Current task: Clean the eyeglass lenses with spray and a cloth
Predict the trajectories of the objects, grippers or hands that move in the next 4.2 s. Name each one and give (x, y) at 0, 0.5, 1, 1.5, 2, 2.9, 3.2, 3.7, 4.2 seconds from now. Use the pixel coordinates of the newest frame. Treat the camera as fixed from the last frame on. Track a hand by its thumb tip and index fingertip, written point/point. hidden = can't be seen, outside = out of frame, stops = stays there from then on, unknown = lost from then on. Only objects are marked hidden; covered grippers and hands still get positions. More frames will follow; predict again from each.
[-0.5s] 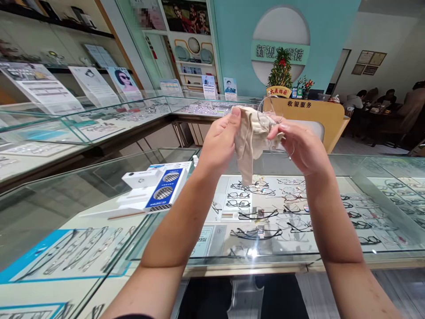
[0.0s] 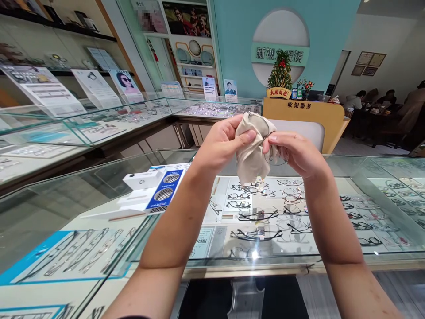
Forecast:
beige cleaning cloth: (252, 149) (252, 152) (251, 148) (234, 136) (240, 147) (239, 153) (237, 152) (240, 148) (251, 145)
silver wire-frame eyeglasses: (274, 149) (271, 152) (265, 156) (272, 126) (270, 140) (269, 145) (269, 146) (273, 134) (268, 153)
left hand: (264, 129)/(259, 130) (251, 115)/(252, 129) (248, 110)/(252, 130) (226, 101)/(226, 115) (265, 153)/(260, 114) (264, 161)/(255, 127) (260, 159)/(253, 125) (245, 136)/(240, 114) (256, 124)/(243, 123)
right hand: (263, 137)/(264, 153) (260, 139)/(258, 155) (252, 144)/(252, 161) (273, 124)/(267, 140) (270, 134)/(275, 155) (271, 134)/(272, 157) (273, 132)/(272, 148) (271, 129)/(275, 142) (254, 141)/(263, 156)

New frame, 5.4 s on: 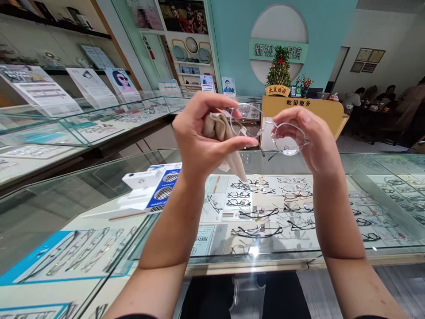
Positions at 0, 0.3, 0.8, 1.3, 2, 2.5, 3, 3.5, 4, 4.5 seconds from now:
beige cleaning cloth: (222, 137) (208, 127) (212, 127) (213, 127) (211, 126) (226, 143) (231, 149) (234, 151) (227, 144) (224, 136)
silver wire-frame eyeglasses: (267, 128) (254, 106) (261, 103) stops
left hand: (258, 147)/(235, 108) (239, 134)/(214, 95) (244, 124)/(222, 95) (251, 120)/(219, 84) (247, 123)/(217, 89) (246, 118)/(225, 94) (249, 118)/(227, 91) (250, 116)/(228, 89) (249, 118)/(222, 88) (252, 117)/(219, 85)
right hand: (294, 111)/(275, 126) (276, 133)/(280, 110) (283, 121)/(290, 100) (279, 123)/(283, 102) (278, 122)/(286, 105) (280, 118)/(293, 98) (278, 120)/(293, 97) (278, 118)/(292, 96) (279, 120)/(291, 97) (280, 121)/(288, 103)

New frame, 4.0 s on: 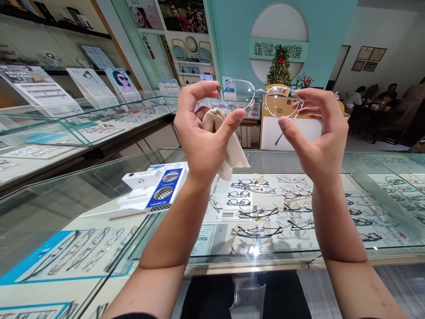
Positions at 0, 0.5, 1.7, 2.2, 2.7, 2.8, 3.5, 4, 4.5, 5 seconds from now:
beige cleaning cloth: (226, 144) (222, 135) (223, 138) (219, 132) (220, 133) (220, 133) (217, 131) (217, 133) (219, 133) (225, 140)
left hand: (248, 117)/(220, 86) (250, 116)/(217, 83) (252, 118)/(226, 95) (258, 122)/(220, 93) unknown
right hand: (278, 119)/(291, 96) (280, 120)/(287, 101) (283, 118)/(292, 99) (279, 123)/(282, 105) (282, 117)/(292, 95) (282, 117)/(293, 92) (279, 122)/(288, 94) (304, 104)/(293, 104) (309, 100)/(299, 106) (307, 105)/(303, 104)

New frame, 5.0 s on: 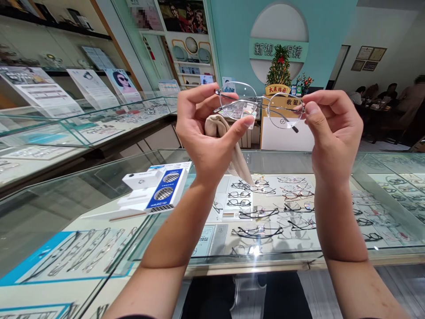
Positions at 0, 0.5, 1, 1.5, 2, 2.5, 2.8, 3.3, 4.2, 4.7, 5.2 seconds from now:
beige cleaning cloth: (226, 140) (233, 151) (237, 176) (232, 172) (213, 183) (226, 175) (229, 178) (234, 187) (226, 190) (239, 196) (234, 196)
silver wire-frame eyeglasses: (262, 105) (261, 105) (271, 112) (275, 114) (256, 173) (256, 188) (253, 186) (252, 185) (258, 183) stops
black thin-frame eyeglasses: hidden hidden hidden hidden hidden hidden hidden hidden (265, 199) (269, 155) (265, 159)
left hand: (254, 116)/(219, 82) (247, 108)/(228, 96) (259, 110)/(270, 131) (256, 115)/(258, 136) (225, 163)/(223, 163) (234, 172)/(233, 174) (237, 177)/(237, 178) (242, 190)/(241, 189) (244, 181)/(241, 182) (252, 170)/(248, 171) (250, 172)/(248, 176)
right hand: (308, 105)/(303, 104) (304, 104)/(289, 102) (269, 128)/(266, 112) (277, 125)/(271, 122) (264, 176)/(266, 181) (262, 190)/(263, 195) (262, 194)/(262, 198) (262, 197)/(262, 199) (263, 171)/(261, 173) (266, 160)/(265, 162) (263, 163)/(267, 169)

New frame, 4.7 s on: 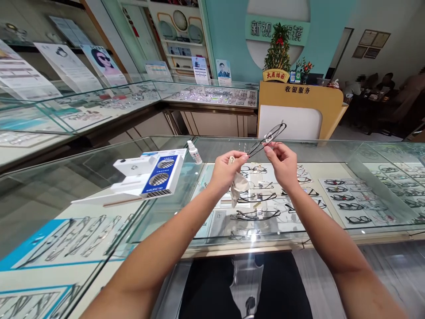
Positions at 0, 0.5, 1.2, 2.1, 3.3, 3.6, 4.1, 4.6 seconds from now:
beige cleaning cloth: (237, 182) (232, 181) (234, 181) (236, 181) (230, 176) (227, 175) (232, 177) (234, 182)
black thin-frame eyeglasses: (267, 139) (264, 143) (249, 156) (253, 152) (237, 143) (226, 138) (242, 145) (253, 149)
left hand: (250, 155)/(245, 158) (248, 157)/(245, 162) (254, 160)/(247, 162) (252, 159)/(250, 163) (239, 146)/(238, 151) (229, 141)/(228, 146) (243, 150)/(241, 154) (251, 158)/(249, 161)
right hand: (264, 145)/(263, 148) (261, 148)/(265, 155) (251, 159)/(254, 164) (278, 142)/(277, 140) (261, 155)/(259, 156) (256, 160)/(257, 163) (244, 167)/(244, 154) (243, 167)/(241, 162)

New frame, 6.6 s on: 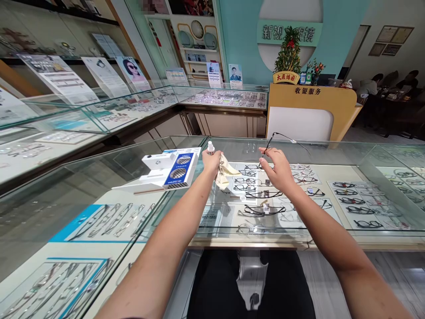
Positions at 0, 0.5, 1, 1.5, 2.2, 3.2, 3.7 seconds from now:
beige cleaning cloth: (224, 171) (227, 164) (235, 166) (236, 176) (235, 179) (223, 170) (225, 172)
black thin-frame eyeglasses: (269, 146) (274, 144) (272, 145) (263, 154) (254, 161) (270, 148) (268, 149)
small white spray bottle: (211, 150) (219, 139) (224, 145) (222, 153) (237, 161) (219, 144) (230, 156)
left hand: (221, 151)/(213, 148) (224, 134)/(222, 140) (228, 142)/(226, 141) (202, 129)/(220, 158) (238, 145)/(238, 171) (224, 145)/(220, 147) (234, 157)/(228, 160)
right hand: (261, 158)/(256, 150) (266, 154)/(261, 149) (265, 155)/(259, 151) (260, 162)/(254, 165) (255, 171)/(248, 178) (269, 152)/(259, 151) (266, 154)/(257, 153)

